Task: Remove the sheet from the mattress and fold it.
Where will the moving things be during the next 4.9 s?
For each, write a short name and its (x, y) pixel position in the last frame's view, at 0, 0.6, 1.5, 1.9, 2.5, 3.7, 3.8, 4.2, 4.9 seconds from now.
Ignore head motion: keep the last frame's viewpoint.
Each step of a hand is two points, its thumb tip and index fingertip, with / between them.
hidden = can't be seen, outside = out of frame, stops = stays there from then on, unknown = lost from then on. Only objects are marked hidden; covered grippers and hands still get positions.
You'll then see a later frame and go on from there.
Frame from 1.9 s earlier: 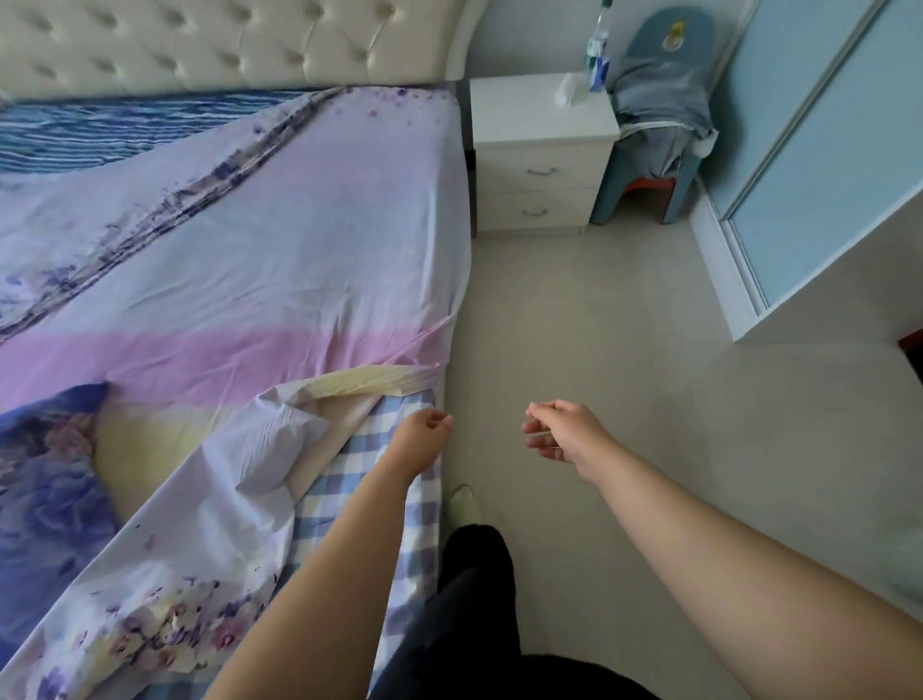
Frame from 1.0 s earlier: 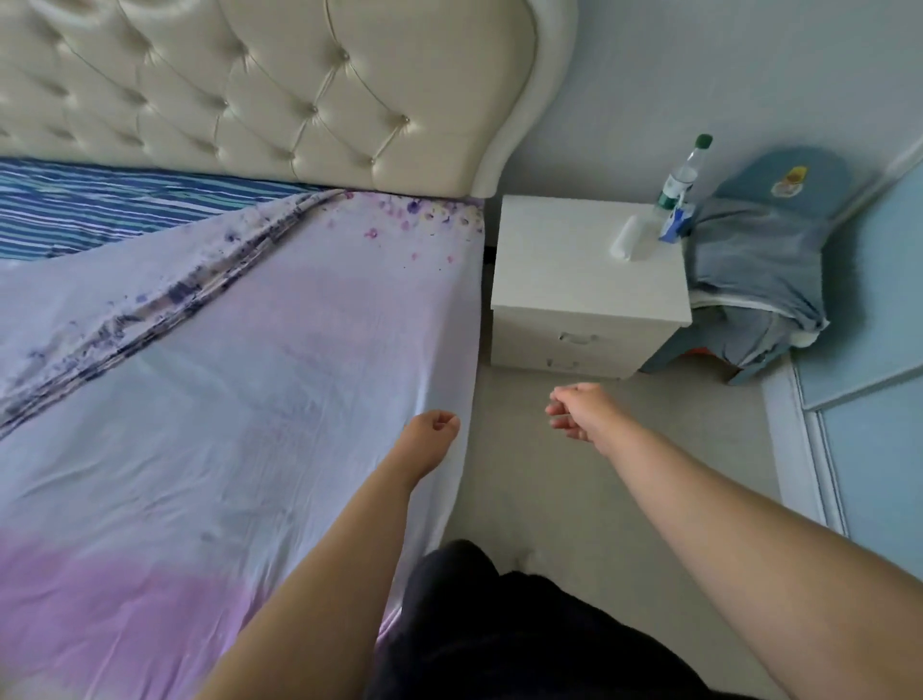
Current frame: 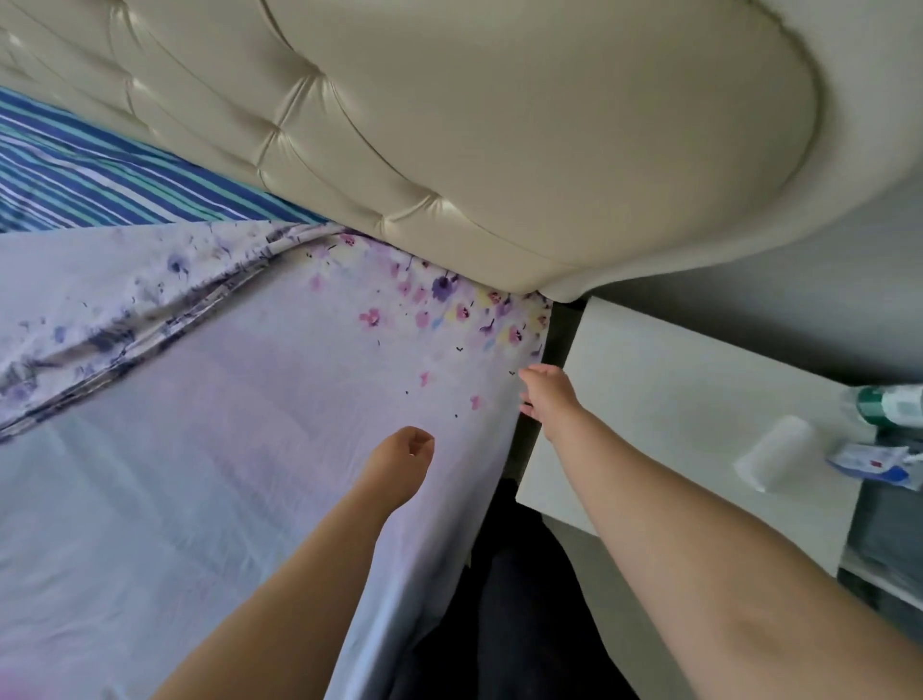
lilac floral bed sheet: (231, 447) (279, 407) (274, 392) (263, 397) (296, 382) (201, 397) (173, 409) (94, 528) outside
left hand: (428, 438)/(429, 438) (442, 397)/(444, 398) (399, 352)/(418, 330) (396, 352)/(415, 335) (484, 324)/(482, 327) (244, 399)/(263, 416) (282, 419)/(267, 442) (313, 615)/(316, 634) outside
right hand: (520, 371)/(522, 368) (503, 319)/(529, 333) (446, 339)/(467, 325) (457, 310)/(452, 302) (514, 369)/(518, 379) (491, 364)/(508, 327) (468, 366)/(481, 338) (331, 543)/(351, 514) outside

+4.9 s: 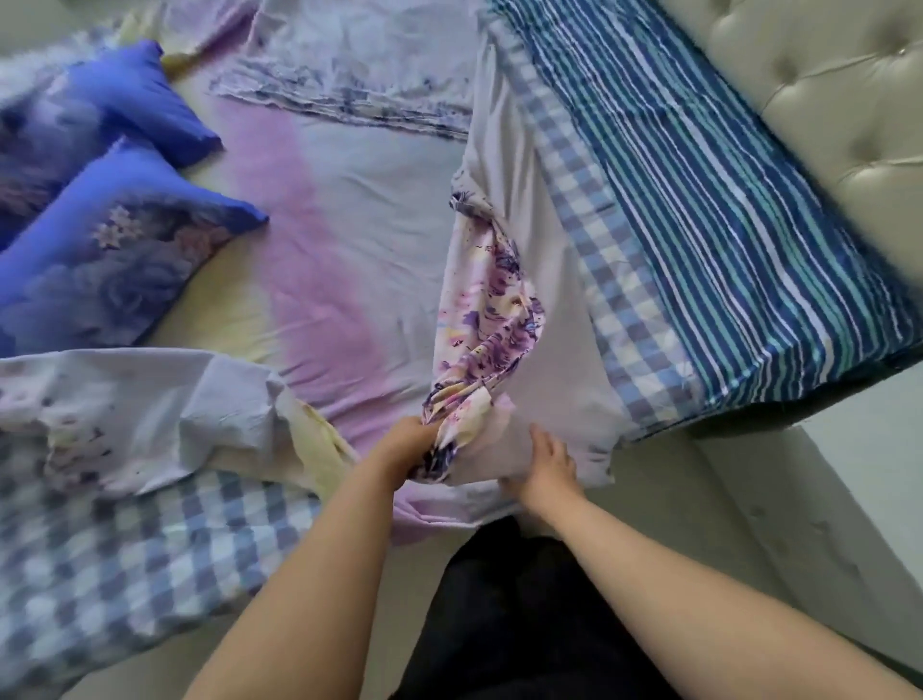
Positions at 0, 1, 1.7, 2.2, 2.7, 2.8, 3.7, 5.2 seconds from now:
lilac floral bed sheet: (368, 274) outside outside outside outside outside outside outside
blue floral pillow: (108, 253) (108, 253) (108, 253) (108, 253) (108, 253) (108, 253) (78, 268) outside
left hand: (465, 426)/(453, 439) outside outside outside outside outside outside outside
right hand: (503, 472)/(534, 426) outside/(2, 572) outside outside outside outside outside outside

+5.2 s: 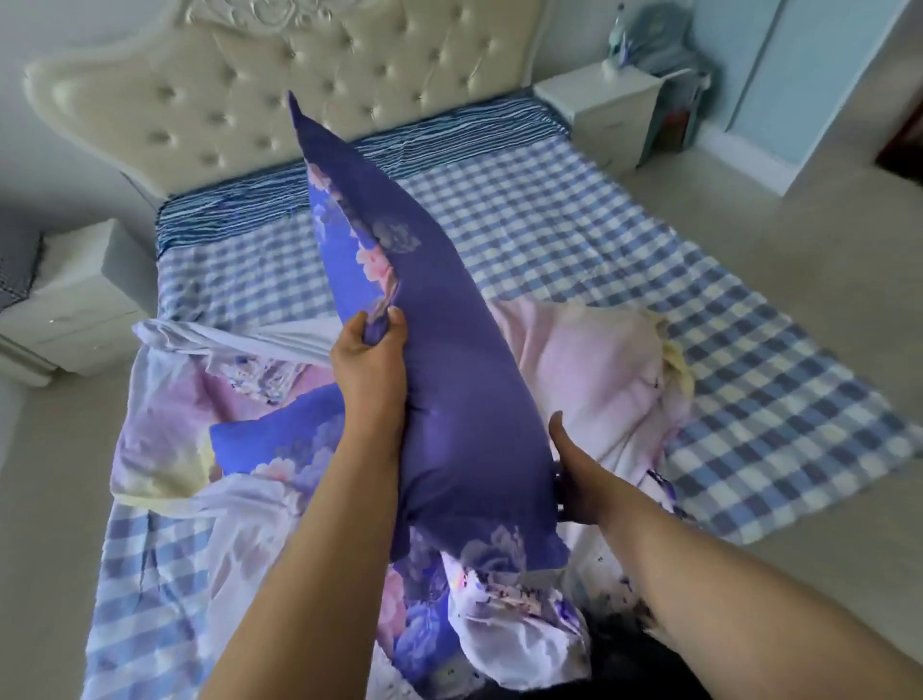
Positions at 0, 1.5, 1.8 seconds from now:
lilac floral bed sheet: (555, 390) (555, 390) (400, 391)
blue floral pillow: (440, 375) (686, 359) (686, 359)
left hand: (389, 313)/(372, 343) (414, 529)/(409, 503) (325, 561)/(298, 547)
right hand: (545, 407)/(510, 455) (472, 486)/(471, 490) (379, 498)/(406, 494)

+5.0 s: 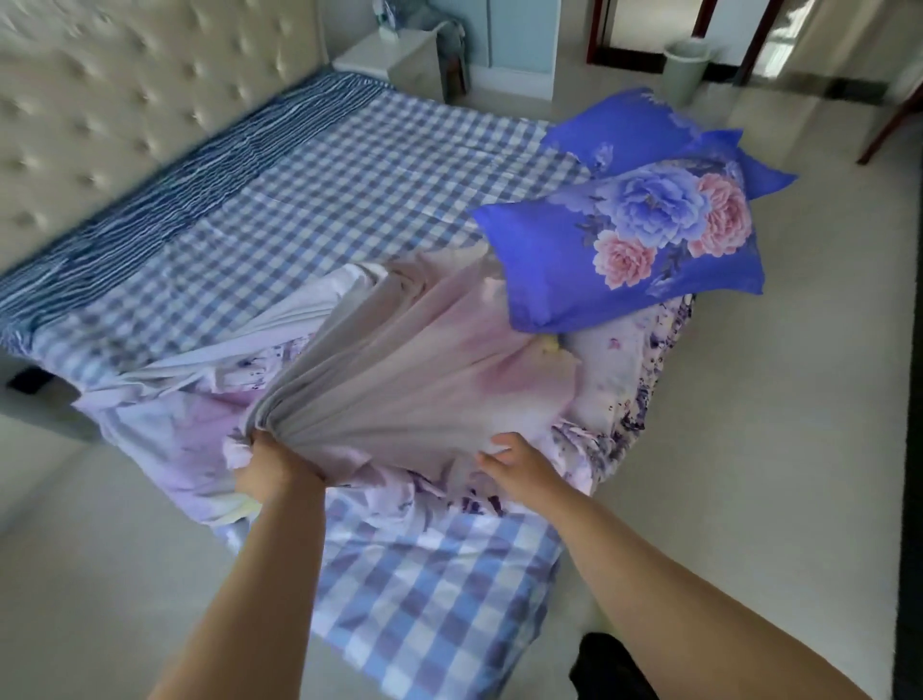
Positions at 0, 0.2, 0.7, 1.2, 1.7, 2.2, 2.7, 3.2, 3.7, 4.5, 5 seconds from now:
lilac floral bed sheet: (418, 382) (328, 420) (332, 431) (337, 379) (423, 321) (437, 315) (460, 305) (442, 306) (404, 317) (335, 377) (417, 335)
blue floral pillow: (627, 238) (627, 238) (627, 238) (627, 238) (627, 238) (599, 124) (576, 104) (364, 211) stops
left hand: (249, 435)/(246, 439) (154, 493)/(158, 487) (267, 454)/(295, 447) (361, 378)/(356, 365) (477, 307)/(466, 304) (491, 307)/(478, 304) (481, 305)/(474, 299) (444, 292)/(434, 303) (356, 313)/(356, 310) (299, 381)/(304, 378) (378, 348)/(372, 347)
right hand: (467, 455)/(484, 444) (380, 522)/(407, 501) (411, 495)/(424, 513) (466, 446)/(468, 457) (569, 302)/(564, 319) (573, 275)/(565, 287) (558, 185)/(565, 176) (458, 366)/(461, 369) (474, 270)/(448, 245) (468, 206)/(448, 182) (552, 114)/(551, 71)

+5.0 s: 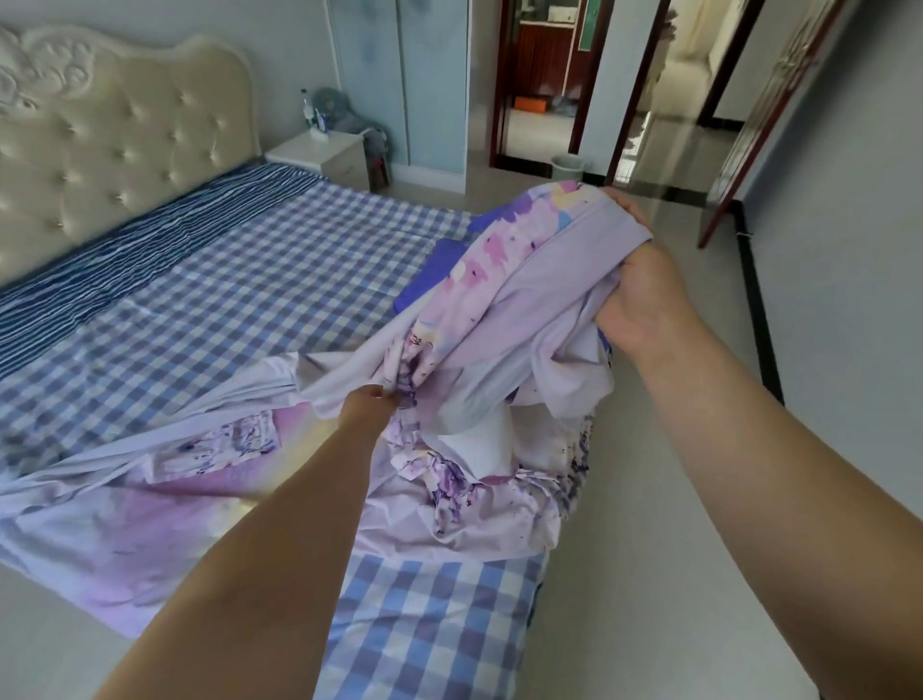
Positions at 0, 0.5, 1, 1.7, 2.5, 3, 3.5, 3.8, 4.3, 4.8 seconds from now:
lilac floral bed sheet: (461, 375) (357, 407) (310, 422) (314, 490) (180, 395) (159, 360) (156, 373) (131, 376) (191, 379) (187, 387)
left hand: (401, 396)/(392, 397) (362, 275)/(353, 286) (336, 445)/(327, 406) (275, 383)/(282, 399) (218, 262)/(220, 270) (171, 175)/(158, 177) (172, 280)/(195, 282) (169, 267)/(129, 267) (189, 252)/(193, 241) (210, 314)/(188, 330)
right hand: (584, 224)/(587, 202) (380, 409)/(416, 372) (385, 365)/(378, 371) (267, 502)/(310, 476) (233, 292)/(235, 302) (217, 349)/(215, 348) (221, 234)/(206, 237) (172, 270)/(170, 270) (249, 345)/(250, 347) (228, 310)/(223, 329)

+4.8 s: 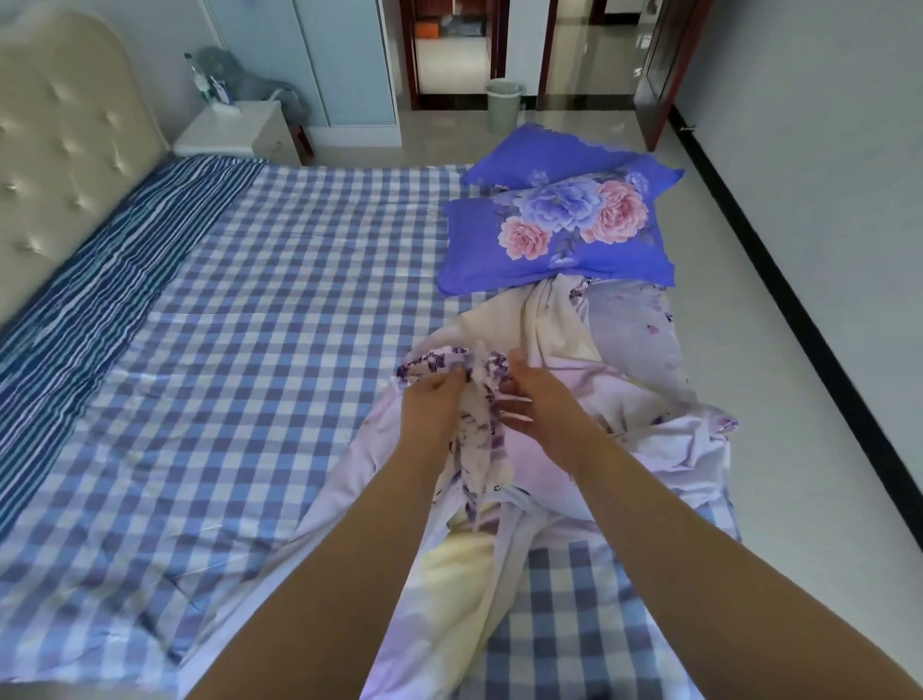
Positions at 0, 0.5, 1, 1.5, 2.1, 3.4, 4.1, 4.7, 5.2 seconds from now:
lilac floral bed sheet: (498, 462) (502, 460) (517, 432) (551, 405) (552, 374) (560, 404) (639, 587) (715, 630) (766, 674)
left hand: (460, 367)/(463, 396) (468, 356)/(442, 342) (473, 417)/(476, 445) (465, 444)/(473, 448) (445, 406)/(454, 401) (496, 467)/(509, 461) (699, 593)/(723, 636) outside outside
right hand: (502, 356)/(495, 380) (500, 392)/(492, 402) (550, 447)/(548, 453) (595, 447)/(584, 469) (541, 267)/(549, 255) (605, 478)/(607, 483) (750, 610)/(770, 629) (831, 679)/outside (868, 670)/(815, 651)

